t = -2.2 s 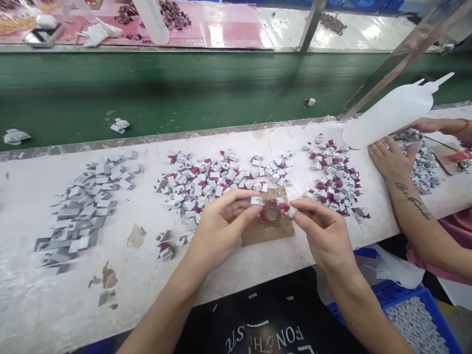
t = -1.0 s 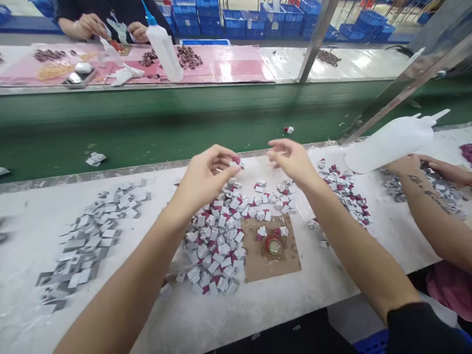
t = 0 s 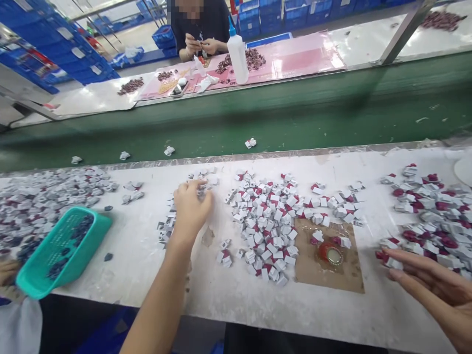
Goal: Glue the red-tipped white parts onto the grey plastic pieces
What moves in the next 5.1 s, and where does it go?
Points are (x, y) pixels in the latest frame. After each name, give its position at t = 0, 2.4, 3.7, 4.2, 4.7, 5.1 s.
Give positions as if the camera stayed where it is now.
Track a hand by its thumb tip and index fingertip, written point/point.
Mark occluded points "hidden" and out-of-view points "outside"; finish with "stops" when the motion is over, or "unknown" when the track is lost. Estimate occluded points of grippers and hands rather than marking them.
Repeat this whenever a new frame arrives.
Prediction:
red-tipped white part: (389, 260) (374, 273) (324, 145) (323, 133) (269, 148) (269, 148)
red-tipped white part: hidden hidden (404, 174) (408, 168) (368, 267) (363, 283)
right hand: (387, 272)/(385, 255) (363, 268)/(361, 262) (393, 178)/(381, 167) (410, 165)/(393, 159) (357, 260)/(349, 247) (364, 280)/(359, 272)

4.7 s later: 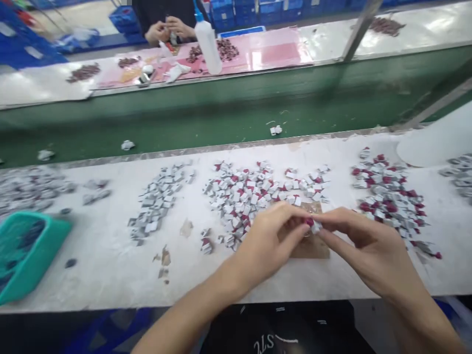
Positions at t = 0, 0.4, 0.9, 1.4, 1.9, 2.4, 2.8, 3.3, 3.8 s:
red-tipped white part: (313, 225) (314, 246) (316, 242) (311, 234) (329, 229) (335, 220) (325, 217) (293, 123) (240, 142)
grey plastic piece: hidden hidden (164, 212) (226, 213) (291, 215) (321, 215) (315, 212) (288, 124) (236, 144)
left hand: (311, 223)/(315, 224) (177, 217)/(177, 207) (177, 206)/(173, 209) (231, 219)/(228, 213) (294, 218)/(292, 214) (329, 219)/(327, 215) (321, 220)/(323, 217) (292, 123)/(286, 128) (322, 158)/(328, 145)
right hand: (314, 227)/(307, 218) (322, 246)/(319, 240) (319, 241)/(316, 238) (319, 237)/(311, 234) (330, 230)/(329, 225) (336, 224)/(334, 216) (321, 221)/(319, 214) (352, 165)/(346, 160) (343, 162)/(346, 159)

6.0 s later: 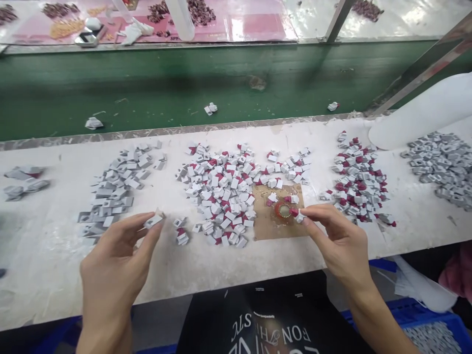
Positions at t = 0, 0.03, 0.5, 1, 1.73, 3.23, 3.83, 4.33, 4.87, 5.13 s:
red-tipped white part: (297, 214) (299, 214) (313, 208) (301, 215) (261, 109) (196, 106) stops
grey plastic piece: (153, 220) (157, 218) (290, 203) (289, 213) (255, 111) (190, 107) stops
red-tipped white part: (333, 106) (333, 106) (333, 106) (333, 106) (295, 107) (294, 215) (297, 214) (315, 197) (337, 186) (334, 184)
grey plastic piece: hidden hidden hidden hidden hidden hidden (158, 200) (279, 190) (329, 181) (331, 179)
left hand: (164, 222)/(158, 212) (164, 222)/(158, 212) (300, 212)/(299, 203) (300, 222)/(295, 219) (264, 107)/(261, 104) (135, 183)/(139, 189) (165, 204)/(165, 201) (274, 204)/(271, 198) (301, 202)/(303, 197) (298, 192)/(302, 188)
right hand: (302, 216)/(299, 214) (303, 215)/(301, 213) (315, 211)/(314, 202) (301, 216)/(296, 212) (285, 105)/(282, 104) (300, 218)/(293, 212) (300, 217)/(293, 211) (315, 202)/(307, 190) (306, 202)/(300, 193) (311, 195)/(301, 184)

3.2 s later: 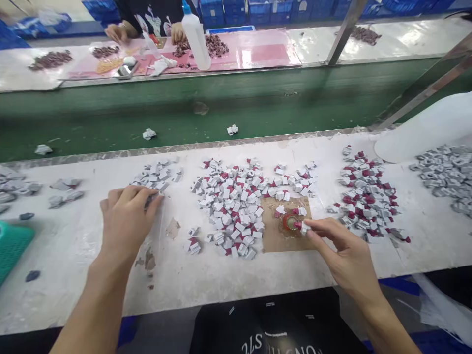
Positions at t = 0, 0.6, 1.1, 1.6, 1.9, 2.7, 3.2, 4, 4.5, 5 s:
red-tipped white part: (302, 227) (305, 226) (319, 212) (336, 204) (335, 201) (230, 129) (182, 143) stops
grey plastic piece: hidden (178, 211) (288, 209) (329, 200) (332, 197) (225, 131) (176, 145) stops
red-tipped white part: hidden (361, 126) (361, 126) (361, 126) (361, 126) (337, 200) (316, 217) (316, 218) (314, 221) (315, 216)
grey plastic piece: hidden hidden hidden hidden hidden hidden (124, 220) (168, 232) (189, 219) hidden
left hand: (157, 194)/(159, 199) (181, 213)/(181, 211) (283, 216)/(280, 210) (309, 214)/(310, 210) (305, 205)/(309, 201) (231, 141)/(231, 131) (134, 213)/(130, 211) (180, 234)/(170, 232) (183, 218)/(185, 216) (163, 201)/(159, 202)
right hand: (308, 230)/(301, 224) (308, 229)/(301, 223) (321, 215)/(313, 203) (313, 215)/(307, 206) (318, 208)/(308, 197) (333, 204)/(338, 199) (316, 224)/(315, 214) (319, 220)/(316, 216) (318, 225)/(315, 219) (318, 220)/(317, 212)

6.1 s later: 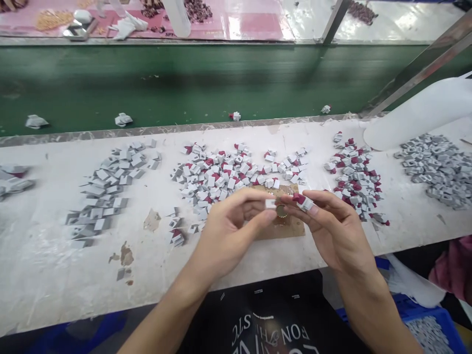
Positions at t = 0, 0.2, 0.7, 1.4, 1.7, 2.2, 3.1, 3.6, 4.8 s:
red-tipped white part: (303, 203) (308, 201) (252, 180) (156, 91) (144, 94) outside stops
grey plastic piece: (270, 204) (287, 199) (243, 181) (150, 93) (138, 96) outside stops
red-tipped white part: (235, 116) (235, 116) (235, 116) (200, 105) (249, 134) (291, 180) (279, 213) (276, 185) (177, 113)
grey plastic piece: hidden hidden hidden hidden hidden hidden (163, 195) (240, 179) (152, 109)
red-tipped white part: (326, 109) (326, 109) (326, 109) (326, 109) (326, 109) (326, 109) (326, 109) (326, 109) (218, 117)
left hand: (280, 211)/(279, 203) (296, 207)/(296, 198) (261, 199)/(261, 190) (190, 114)/(183, 111) (184, 121)/(182, 114) (122, 157)/(120, 156) (169, 200)/(160, 197) (266, 195)/(267, 187) (177, 118)/(173, 114)
right hand: (306, 203)/(304, 196) (308, 202)/(305, 195) (258, 198)/(250, 190) (203, 113)/(199, 109) (247, 127)/(254, 137) (296, 183)/(299, 178) (294, 222)/(287, 216) (287, 195)/(290, 184) (214, 122)/(209, 116)

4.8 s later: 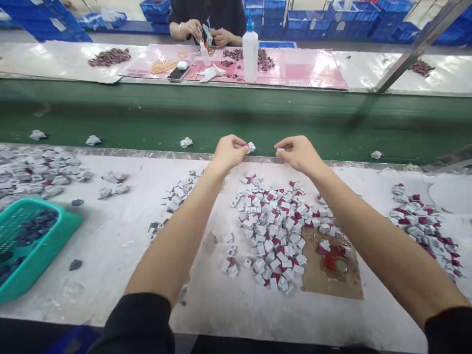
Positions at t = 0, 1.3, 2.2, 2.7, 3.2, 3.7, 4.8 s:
red-tipped white part: (251, 147) (297, 160) stops
grey plastic piece: (246, 149) (291, 161) stops
red-tipped white part: (280, 151) (373, 260) (367, 273) (399, 253) (382, 250) (291, 165) (286, 148)
grey plastic piece: hidden hidden hidden (313, 223) (358, 241) (280, 165) (281, 150)
red-tipped white part: (376, 154) (376, 154) (376, 154) (376, 154) (376, 154) (296, 149) (370, 270)
left hand: (248, 150)/(247, 147) (326, 237)/(330, 231) (223, 202)/(220, 199) (321, 236)/(319, 223) (370, 250)/(376, 246) (284, 169)/(285, 163) (228, 194)/(225, 192)
right hand: (279, 157)/(274, 151) (378, 266)/(367, 256) (368, 278)/(361, 273) (402, 255)/(392, 243) (373, 252)/(372, 244) (295, 152)/(287, 141) (370, 276)/(365, 264)

